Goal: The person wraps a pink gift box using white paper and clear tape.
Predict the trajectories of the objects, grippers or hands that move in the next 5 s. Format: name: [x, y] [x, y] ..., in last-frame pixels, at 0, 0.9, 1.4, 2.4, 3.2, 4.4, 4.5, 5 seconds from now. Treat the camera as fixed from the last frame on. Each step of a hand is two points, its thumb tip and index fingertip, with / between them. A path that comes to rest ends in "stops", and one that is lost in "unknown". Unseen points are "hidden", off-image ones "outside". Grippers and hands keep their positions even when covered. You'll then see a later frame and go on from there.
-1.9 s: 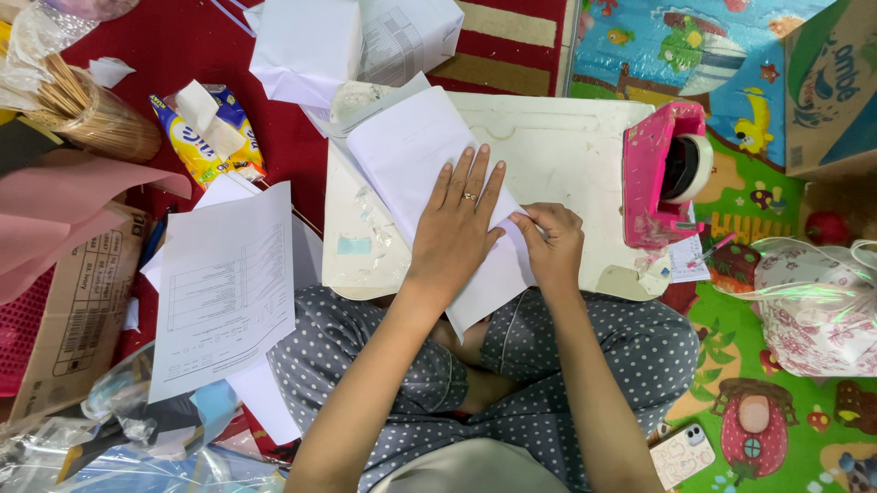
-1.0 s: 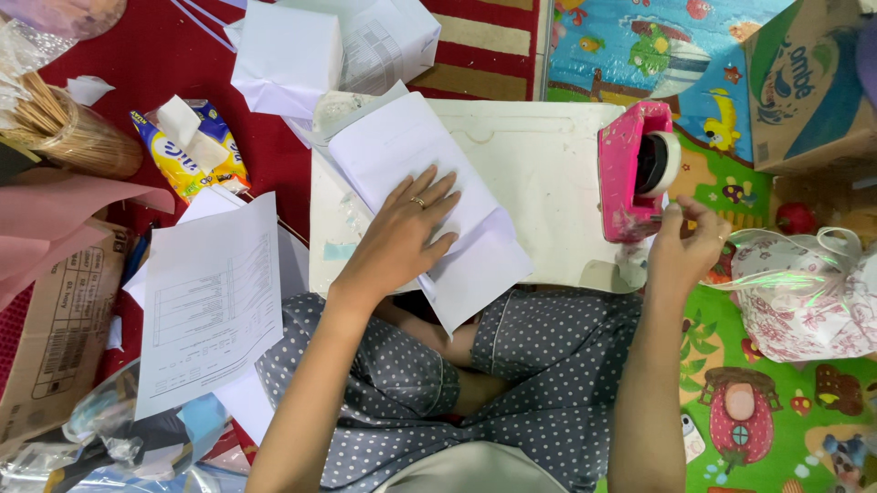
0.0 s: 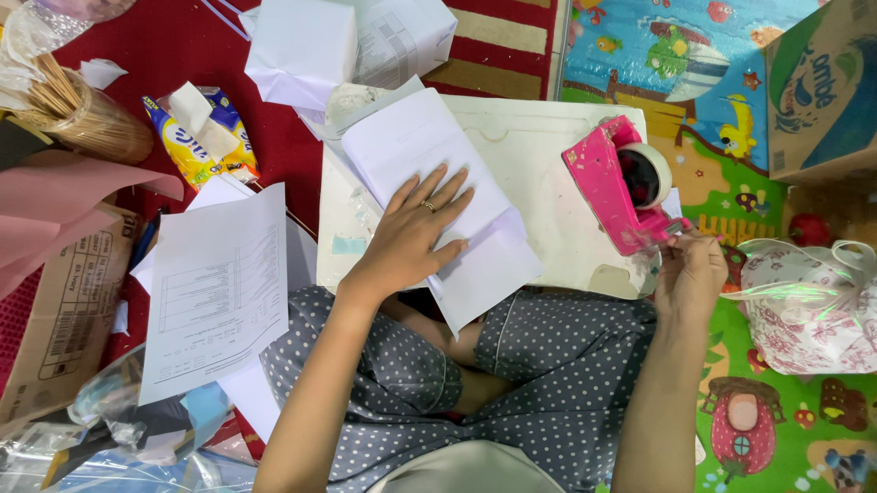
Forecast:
left hand: [464, 240]/[476, 189] [461, 246]/[477, 191] [456, 253]/[478, 190] [459, 252]/[477, 191] [385, 292]/[373, 254] [433, 300]/[423, 274] [436, 300]/[424, 271] [450, 295]/[424, 272]
right hand: [677, 243]/[685, 252] [567, 257]/[562, 253] [478, 252]/[470, 252] [468, 235]/[464, 257] [477, 273]/[475, 264] [458, 289]/[438, 283] [456, 290]/[440, 283] [461, 284]/[456, 269]

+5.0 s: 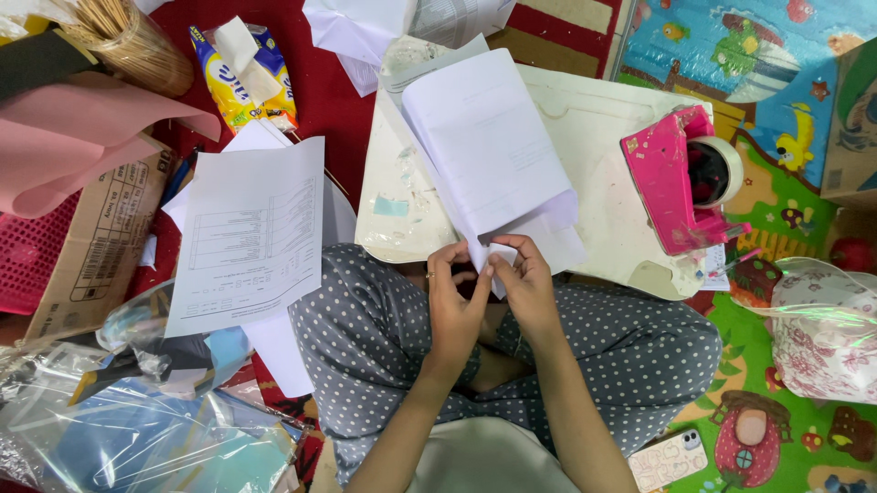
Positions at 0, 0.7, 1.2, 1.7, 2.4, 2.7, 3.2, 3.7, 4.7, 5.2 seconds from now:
left hand: [489, 268]/[465, 242] [479, 253]/[466, 251] [482, 253]/[465, 260] [471, 253]/[463, 264] [472, 254]/[462, 268] [548, 297]/[527, 292] [560, 244]/[552, 207] [552, 256]/[541, 215] [533, 286]/[519, 240] [448, 270]/[451, 257]
right hand: [499, 259]/[496, 243] [488, 260]/[477, 250] [472, 267]/[475, 263] [478, 261]/[474, 271] [502, 294]/[507, 301] [568, 237]/[588, 228] [543, 231]/[554, 234] [550, 245]/[544, 235] [551, 241]/[531, 226] [539, 221]/[557, 207]

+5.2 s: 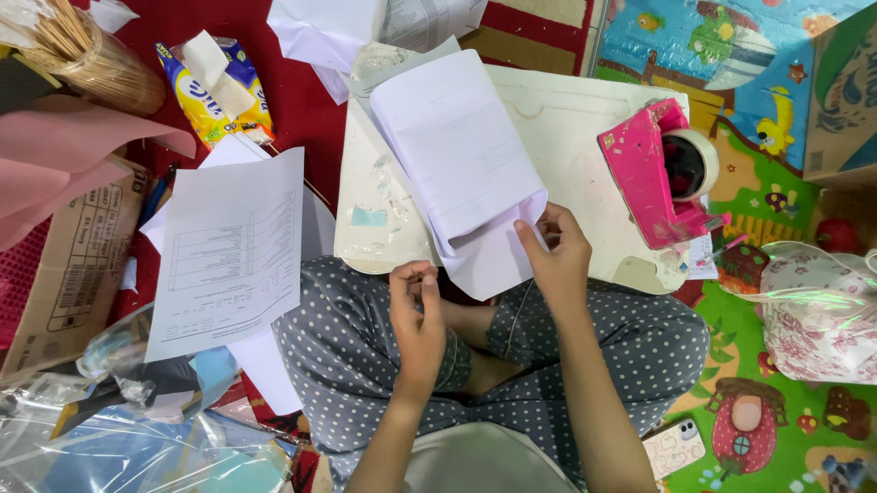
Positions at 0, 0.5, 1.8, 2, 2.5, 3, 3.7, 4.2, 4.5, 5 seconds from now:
left hand: [426, 280]/[429, 266] [461, 262]/[427, 224] [453, 262]/[424, 225] [447, 266]/[432, 224] [457, 256]/[423, 217] [467, 256]/[454, 200] [477, 251]/[483, 212] [477, 249]/[483, 211] [477, 246]/[482, 206] [475, 243]/[480, 204]
right hand: [519, 224]/[535, 208] [532, 219]/[546, 213] [460, 271]/[461, 277] [458, 268]/[463, 263] [466, 270]/[474, 259] [518, 266]/[542, 249] [539, 213]/[545, 225] [517, 216]/[518, 217] [510, 216]/[514, 217] [541, 233]/[518, 216]

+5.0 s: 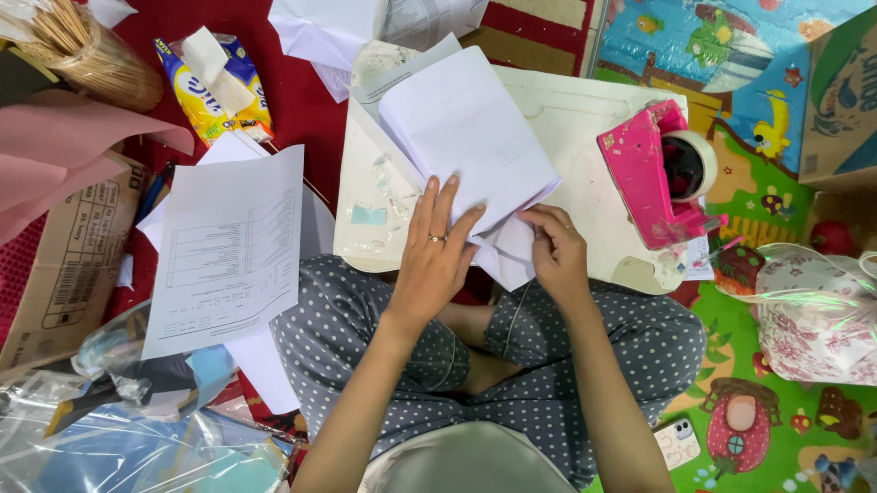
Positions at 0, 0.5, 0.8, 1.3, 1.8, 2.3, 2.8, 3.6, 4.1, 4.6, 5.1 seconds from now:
left hand: [478, 243]/[484, 203] [479, 240]/[482, 201] [478, 240]/[480, 202] [479, 240]/[481, 204] [479, 240]/[482, 201] [479, 239]/[481, 199] [470, 239]/[477, 198] [473, 231]/[477, 199] [482, 221]/[474, 194] stops
right hand: [544, 233]/[520, 216] [513, 249]/[507, 219] [491, 298]/[502, 226] [510, 276]/[495, 234] [517, 283]/[503, 268] [503, 267]/[512, 256] [478, 247]/[492, 238] [493, 234]/[503, 227] [494, 228]/[505, 229] [486, 252]/[483, 232] [522, 266]/[515, 242]

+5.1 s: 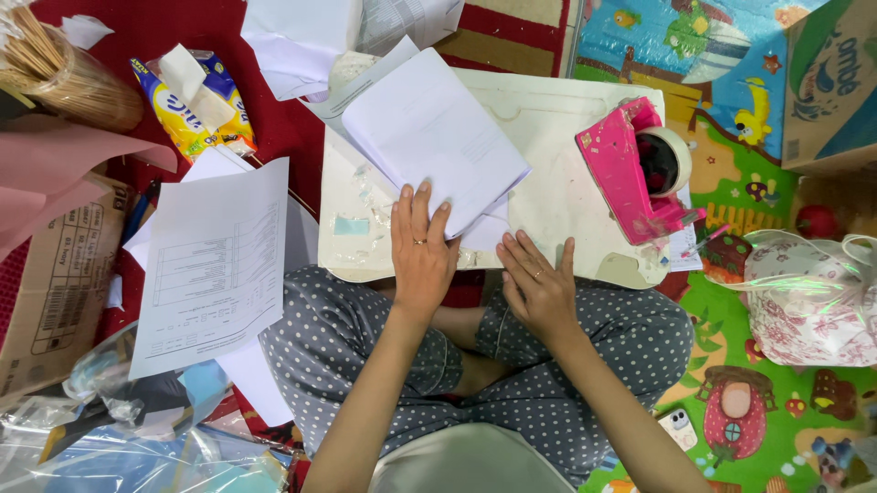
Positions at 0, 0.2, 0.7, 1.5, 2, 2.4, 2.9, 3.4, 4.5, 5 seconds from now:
left hand: [459, 225]/[447, 201] [460, 225]/[447, 201] [459, 227]/[446, 202] [464, 223]/[446, 206] [466, 223]/[444, 207] [465, 223]/[444, 207] [464, 223]/[444, 204] [463, 225]/[444, 203] [459, 225]/[443, 206] [490, 227]/[474, 187]
right hand: [503, 270]/[495, 246] [507, 265]/[499, 247] [599, 213]/[605, 196] [692, 209]/[693, 209] [693, 236]/[700, 251] [708, 241]/[704, 244] [495, 262]/[486, 263] [475, 230]/[470, 230] [486, 207]/[503, 227] [686, 213]/[700, 201]

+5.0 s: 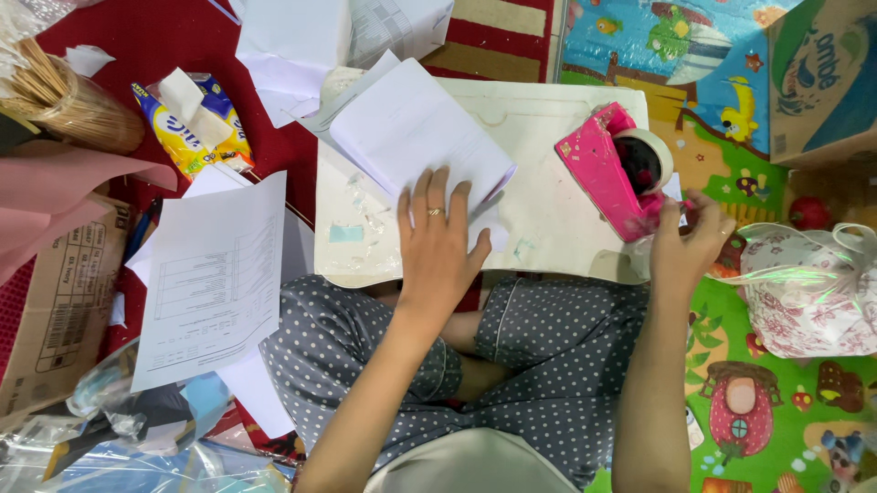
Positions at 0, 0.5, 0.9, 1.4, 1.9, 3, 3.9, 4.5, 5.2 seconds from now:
left hand: [483, 224]/[464, 186] [522, 168]/[492, 140] [516, 169]/[509, 172] [488, 173]/[506, 169] [498, 178]/[507, 166] [503, 177]/[512, 167] [460, 226]/[466, 161] [459, 225]/[468, 162] [474, 243]/[474, 165]
right hand: [673, 204]/[686, 192] [673, 193]/[680, 202] [694, 227]/[703, 228] [671, 228]/[677, 238] [604, 241]/[599, 247] [475, 211]/[476, 220] [506, 242]/[512, 247] [490, 220]/[501, 221] [487, 208]/[495, 198]

